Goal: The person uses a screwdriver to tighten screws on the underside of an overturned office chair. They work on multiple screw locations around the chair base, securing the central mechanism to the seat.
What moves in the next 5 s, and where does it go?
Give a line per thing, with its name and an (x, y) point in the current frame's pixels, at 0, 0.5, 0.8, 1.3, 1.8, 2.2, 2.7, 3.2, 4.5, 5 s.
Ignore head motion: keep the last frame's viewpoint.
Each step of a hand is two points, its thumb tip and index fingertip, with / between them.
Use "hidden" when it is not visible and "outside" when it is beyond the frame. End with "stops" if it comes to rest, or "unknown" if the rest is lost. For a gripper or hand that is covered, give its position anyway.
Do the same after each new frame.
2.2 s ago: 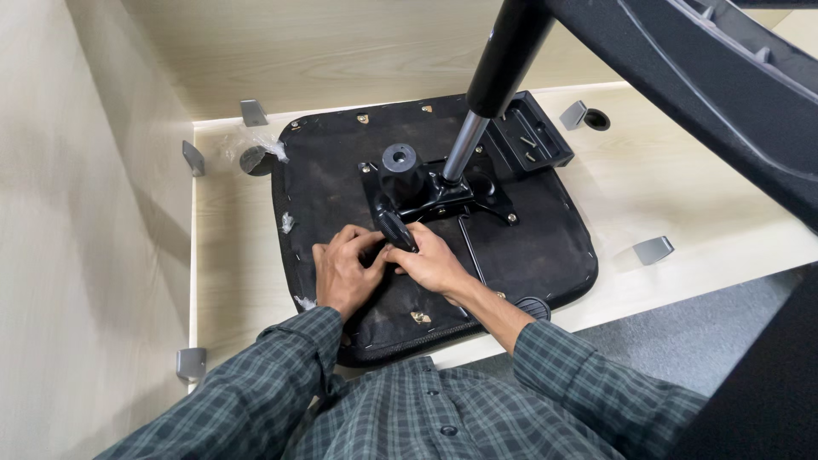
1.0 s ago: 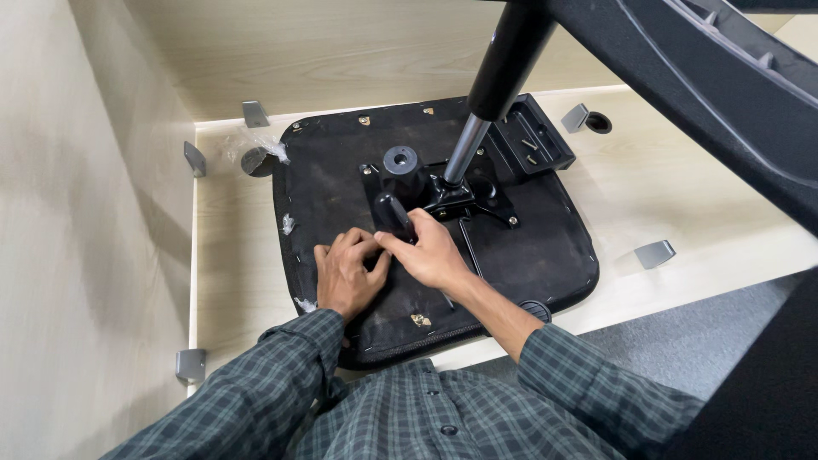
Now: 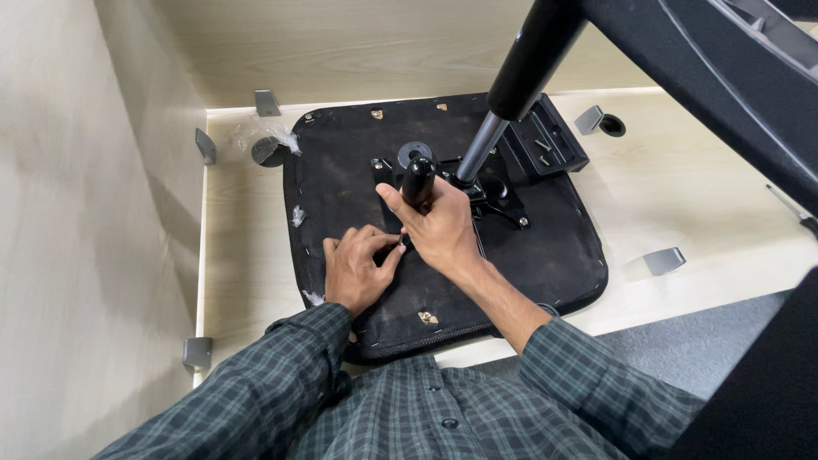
black-handled screwdriver: (413, 197) (386, 202) (393, 196) (401, 188) (397, 200) (446, 175) (413, 233) (416, 234) (420, 229) (435, 174)
right hand: (382, 196)/(407, 214) (370, 209)/(385, 195) (378, 208)/(382, 193) (387, 204)/(384, 186) (379, 209)/(392, 199) (431, 178)/(426, 177) (398, 243)/(414, 248) (398, 242)/(414, 248) (404, 232)/(402, 240) (406, 169)/(429, 197)

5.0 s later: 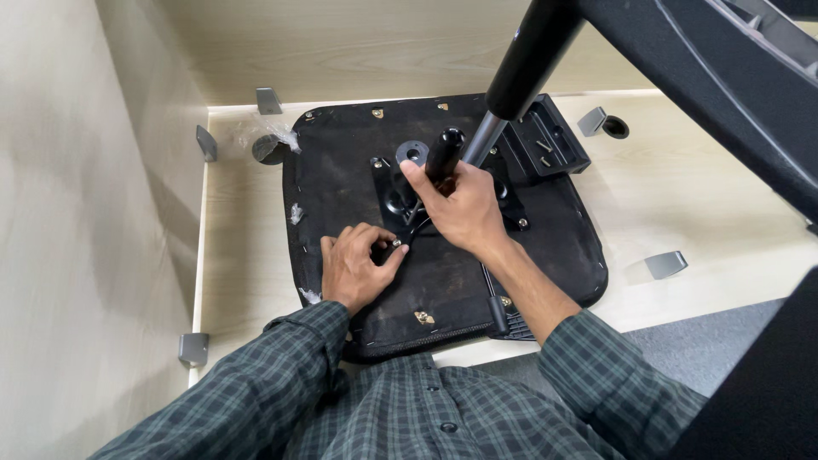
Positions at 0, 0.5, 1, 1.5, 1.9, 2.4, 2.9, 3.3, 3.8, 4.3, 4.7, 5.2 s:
black-handled screwdriver: (435, 175) (442, 199) (428, 229) (425, 230) (424, 230) (423, 230) (430, 195) (421, 198) (411, 195) (408, 194) (406, 191) (384, 202)
right hand: (405, 169)/(429, 198) (410, 188)/(418, 207) (404, 243)/(406, 246) (409, 244)/(405, 245) (410, 245)/(401, 243) (410, 245)/(404, 244) (399, 190)/(426, 219) (391, 193)/(409, 210) (384, 199)/(408, 200) (391, 201)/(390, 187) (393, 198)/(391, 180) (373, 214)/(385, 195)

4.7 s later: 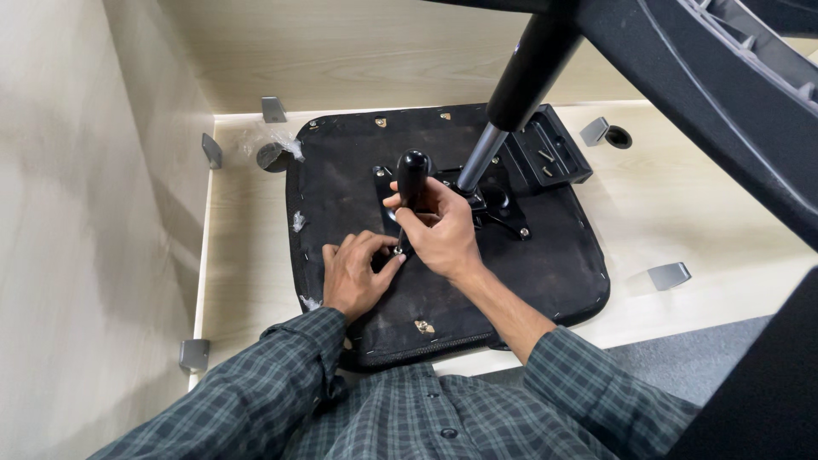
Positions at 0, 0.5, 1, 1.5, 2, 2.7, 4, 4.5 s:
black-handled screwdriver: (408, 199) (387, 210) (396, 211) (423, 221) (422, 235) stops
right hand: (395, 205)/(393, 188) (376, 221)/(388, 202) (374, 217)/(386, 205) (399, 228)/(417, 237) (407, 249)/(409, 253) stops

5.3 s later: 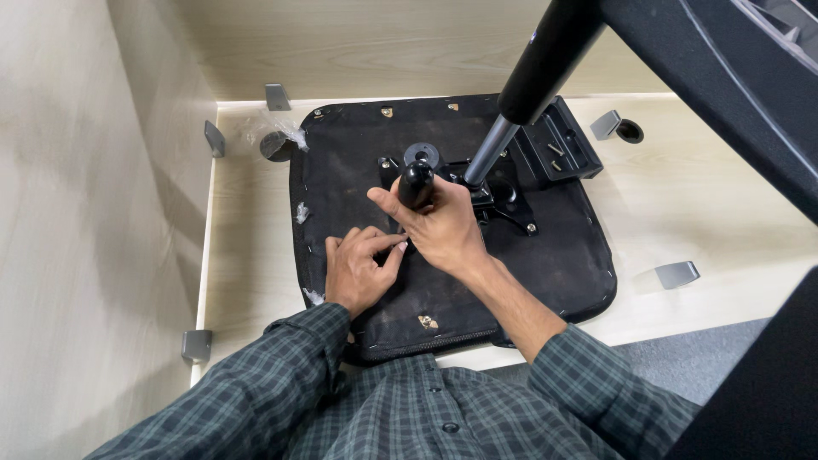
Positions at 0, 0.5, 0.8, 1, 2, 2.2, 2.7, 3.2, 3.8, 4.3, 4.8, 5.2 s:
black-handled screwdriver: (413, 202) (425, 199) (421, 196) (417, 191) (409, 192) (414, 186) (409, 185) (405, 187) (410, 191) (410, 198) (423, 229) (425, 232)
right hand: (376, 199)/(397, 212) (388, 189)/(404, 207) (388, 186)/(404, 207) (383, 183)/(407, 211) (382, 197)/(397, 189) (393, 200)/(398, 184) (393, 196)/(393, 178) (390, 199)/(399, 190) (383, 204)/(408, 195) (385, 201)/(407, 199) (404, 240)/(422, 249) (408, 236)/(420, 248)

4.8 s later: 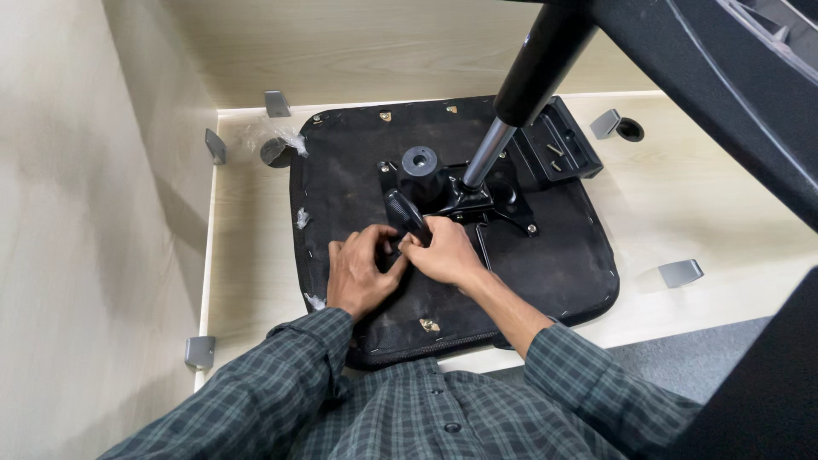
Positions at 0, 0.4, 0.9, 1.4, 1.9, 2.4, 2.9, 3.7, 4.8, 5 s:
black-handled screwdriver: (421, 233) (423, 236) (421, 234) (422, 235) (422, 235) (422, 234) (422, 234) (425, 211) (405, 197) (401, 202)
right hand: (402, 244)/(420, 252) (406, 240)/(418, 251) (405, 245)/(413, 250) (405, 246)/(415, 253) (405, 245)/(412, 249) (405, 245)/(413, 251) (406, 246)/(415, 253) (397, 207)/(418, 222) (390, 207)/(390, 201) (380, 208)/(403, 200)

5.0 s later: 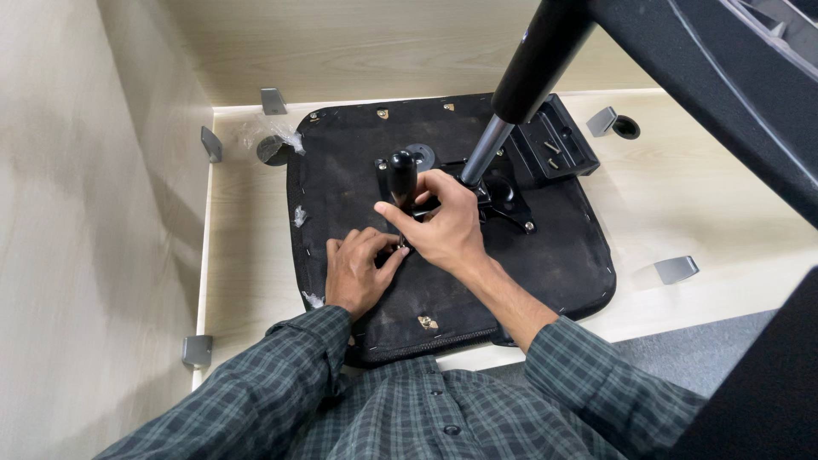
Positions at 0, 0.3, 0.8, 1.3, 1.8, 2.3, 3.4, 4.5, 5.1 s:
black-handled screwdriver: (403, 199) (407, 190) (410, 186) (416, 231) (420, 231) (419, 229) (420, 229) (410, 211) (420, 198)
left hand: (407, 253)/(400, 248) (405, 253)/(398, 246) (408, 255)/(400, 247) (401, 255)/(395, 244) (400, 256)/(399, 245) (402, 256)/(397, 251) (400, 255)/(392, 229) (403, 253)/(396, 248) (402, 256)/(401, 246)
right hand: (382, 206)/(404, 198) (393, 201)/(395, 193) (396, 198)/(407, 189) (394, 242)/(418, 250) (408, 244)/(418, 249) (408, 245)/(419, 251) (411, 246)/(419, 251) (394, 212)/(407, 222) (393, 198)/(408, 214)

